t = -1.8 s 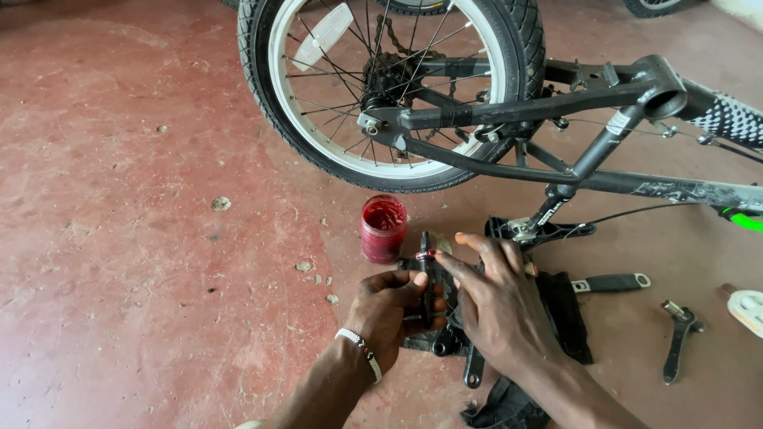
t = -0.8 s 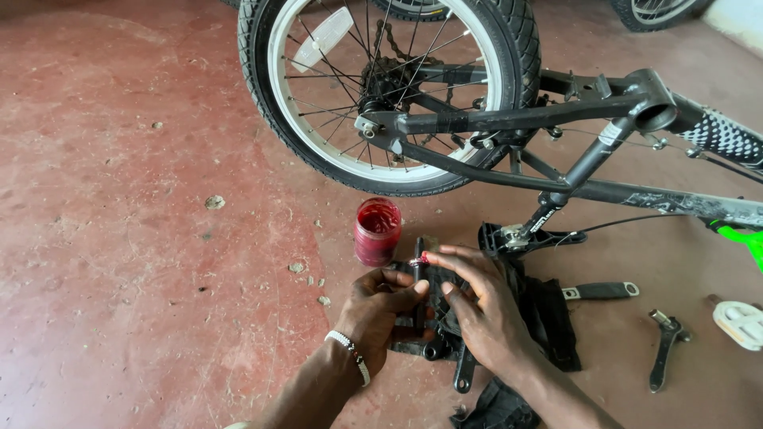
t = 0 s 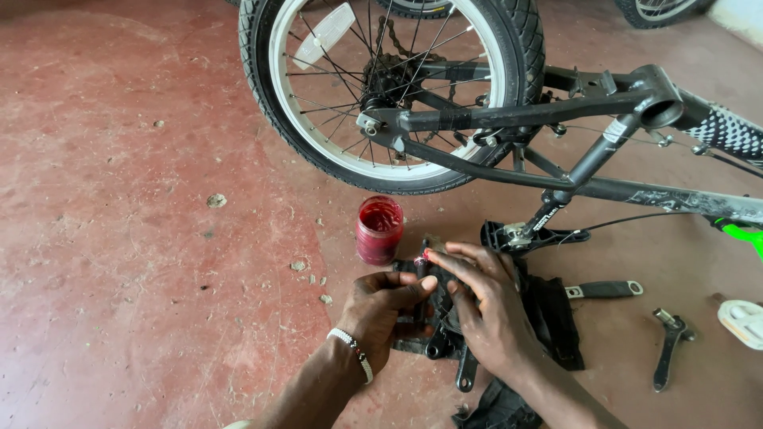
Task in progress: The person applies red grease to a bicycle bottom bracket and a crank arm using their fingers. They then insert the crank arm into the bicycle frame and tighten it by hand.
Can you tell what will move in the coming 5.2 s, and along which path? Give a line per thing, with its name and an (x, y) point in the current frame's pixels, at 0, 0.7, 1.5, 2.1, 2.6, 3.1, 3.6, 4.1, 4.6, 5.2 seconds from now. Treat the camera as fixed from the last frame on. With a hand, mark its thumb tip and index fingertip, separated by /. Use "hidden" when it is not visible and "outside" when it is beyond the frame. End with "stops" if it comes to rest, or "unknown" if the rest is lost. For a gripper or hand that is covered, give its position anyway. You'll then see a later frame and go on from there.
black bottom bracket spindle: (421, 286) (423, 284) (421, 281) (414, 275) (415, 275) (411, 275) (418, 279) (431, 274) (479, 289) (480, 289)
black cleaning rag: (496, 405) (496, 405) (496, 405) (496, 405) (496, 405) (496, 405) (496, 405) (496, 405) (523, 399) (525, 395)
left hand: (430, 283)/(417, 283) (434, 288)/(414, 285) (416, 281)/(414, 283) (411, 271)/(415, 283) (403, 263)/(426, 276) (397, 263)/(422, 276) (406, 265)/(430, 282) (419, 262)/(442, 274) (469, 277)/(488, 293) (467, 280)/(492, 297)
right hand: (456, 289)/(431, 252) (471, 289)/(438, 261) (466, 280)/(438, 260) (466, 286)/(433, 254) (461, 285)/(433, 239) (456, 282)/(437, 247) (444, 272)/(430, 241) (480, 282)/(481, 258) (512, 321)/(500, 310) (488, 322)/(485, 308)

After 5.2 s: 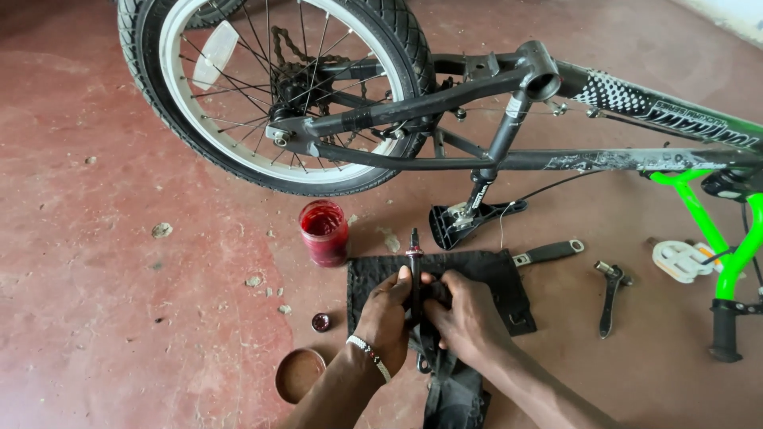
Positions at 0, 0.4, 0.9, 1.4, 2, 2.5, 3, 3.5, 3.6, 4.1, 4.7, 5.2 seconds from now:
black bottom bracket spindle: (415, 276) (414, 268) (410, 259) (421, 255) (503, 201) (531, 167) (546, 159) (540, 174) (546, 166) (539, 136) (556, 144) (549, 145)
black cleaning rag: (453, 375) (445, 373) (436, 368) (423, 366) (339, 198) (410, 214) (442, 191) (430, 207) (437, 197) (432, 196) (458, 168) (452, 171)
left hand: (402, 269)/(427, 282) (403, 259)/(427, 272) (400, 252)/(422, 262) (419, 253)/(419, 264) (395, 163)/(461, 63) (482, 100)/(507, 71) (513, 82)/(527, 62) (493, 91)/(525, 68) (498, 92)/(526, 63) (517, 99)/(517, 65) (532, 108)/(527, 59) (530, 112)/(528, 59)
right hand: (428, 307)/(425, 293) (435, 281)/(432, 312) (429, 305)/(424, 283) (424, 290)/(426, 283) (503, 222)/(477, 238) (536, 198)/(505, 209) (563, 178)/(525, 200) (559, 194)/(525, 215) (566, 188)/(529, 213) (566, 147)/(531, 174) (580, 162)/(541, 185) (586, 162)/(546, 186)

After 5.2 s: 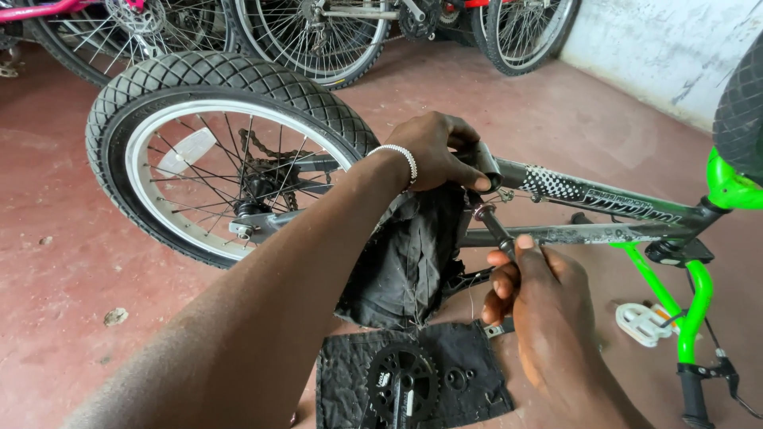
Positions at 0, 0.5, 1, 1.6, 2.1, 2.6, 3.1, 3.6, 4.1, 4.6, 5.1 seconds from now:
black bottom bracket spindle: (494, 226) (504, 208) (489, 202) (493, 197) (487, 190) (487, 188) (484, 186) (486, 186) (481, 190) stops
black cleaning rag: (405, 260) (404, 257) (407, 253) (406, 257) (407, 254) (408, 255) (409, 258) (410, 255) (404, 283) (377, 364) (359, 383)
small black bearing cup: (275, 422) (275, 422) (275, 422) (275, 422) (275, 422) (275, 422) (275, 422) (275, 422) (275, 422) (275, 422) (293, 399)
left hand: (477, 195)/(474, 147) (475, 191)/(472, 145) (481, 183)/(474, 143) (480, 186)/(473, 144) (478, 188)/(476, 149) (479, 186)/(476, 149) (471, 188)/(476, 150) (460, 183)/(471, 150) (453, 176)/(458, 148) (365, 355)/(365, 337) (304, 401)/(296, 384)
right hand: (525, 242)/(494, 263) (532, 226)/(499, 242) (512, 211)/(477, 228) (514, 190)/(481, 209) (502, 181)/(477, 204) (504, 180)/(481, 199) (492, 171)/(476, 194) (481, 185)/(469, 199) (500, 171)/(474, 202) (382, 333)/(362, 349) outside

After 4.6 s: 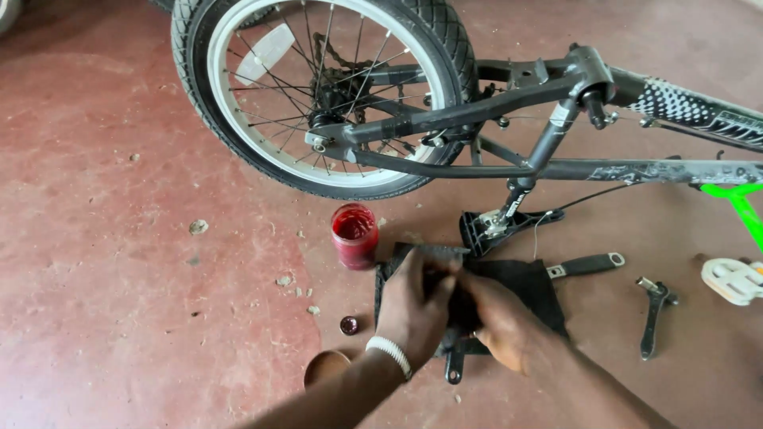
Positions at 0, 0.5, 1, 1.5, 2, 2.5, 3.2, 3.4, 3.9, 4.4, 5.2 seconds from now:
black bottom bracket spindle: (589, 95) (589, 95) (589, 95) (589, 95) (589, 95) (589, 95) (589, 95) (589, 95) (589, 95) (614, 109) (601, 125)
black cleaning rag: (453, 298) (425, 316) (446, 324) (487, 318) (482, 291) (335, 169) outside outside (631, 24) (616, 56) (601, 70)
small black bearing cup: (348, 324) (362, 323) (411, 304) (491, 272) (577, 258) (744, 239) (669, 196) (665, 189) (697, 177) (724, 105) (737, 63)
left hand: (444, 286)/(444, 269) (368, 326)/(361, 310) (442, 303)/(435, 273) (489, 337)/(472, 268) (464, 317)/(457, 290) (463, 84)/(471, 70) outside outside outside/(624, 6) (613, 41)/(593, 59) (554, 59)/(547, 76)
right hand: (459, 268)/(434, 283) (413, 357)/(417, 358) (469, 294)/(445, 300) (509, 261)/(481, 284) (570, 251)/(546, 260) (708, 281)/(690, 268) (661, 203)/(623, 211) (658, 197)/(616, 209) (689, 193)/(651, 202) (665, 149)/(668, 143) (648, 119)/(686, 119)

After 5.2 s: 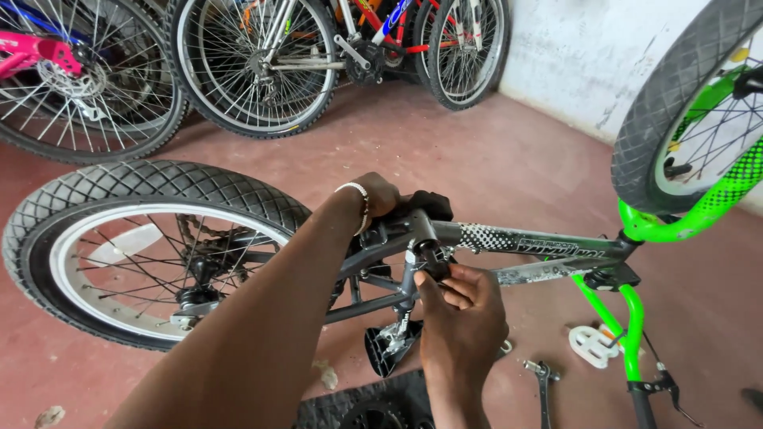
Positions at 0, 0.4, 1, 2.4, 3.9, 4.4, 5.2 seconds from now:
small black bearing cup: (435, 268) (432, 262) (433, 248) (428, 255) (429, 249) stops
left hand: (386, 201)/(384, 214) (402, 203)/(381, 216) (414, 196)/(399, 212) (412, 200)/(393, 216) (411, 198)/(399, 209) (412, 198)/(395, 213) (413, 195)/(403, 202)
right hand: (420, 281)/(448, 274) (416, 278)/(442, 265) (416, 253)/(438, 246) (444, 250)/(432, 256) (443, 244)/(430, 248) (443, 242)/(436, 245) (441, 241)/(451, 253)

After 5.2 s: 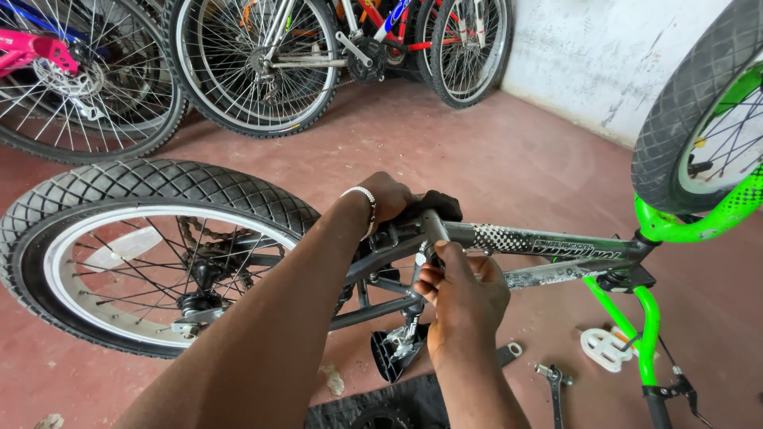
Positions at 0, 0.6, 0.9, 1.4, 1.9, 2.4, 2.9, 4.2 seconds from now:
right hand: (447, 247)/(457, 260) (452, 252)/(442, 256) (440, 254)/(443, 264) (423, 263)/(448, 261) (428, 258)/(443, 265) (439, 255)/(434, 268) (421, 263)/(441, 263) (425, 251)/(434, 266)

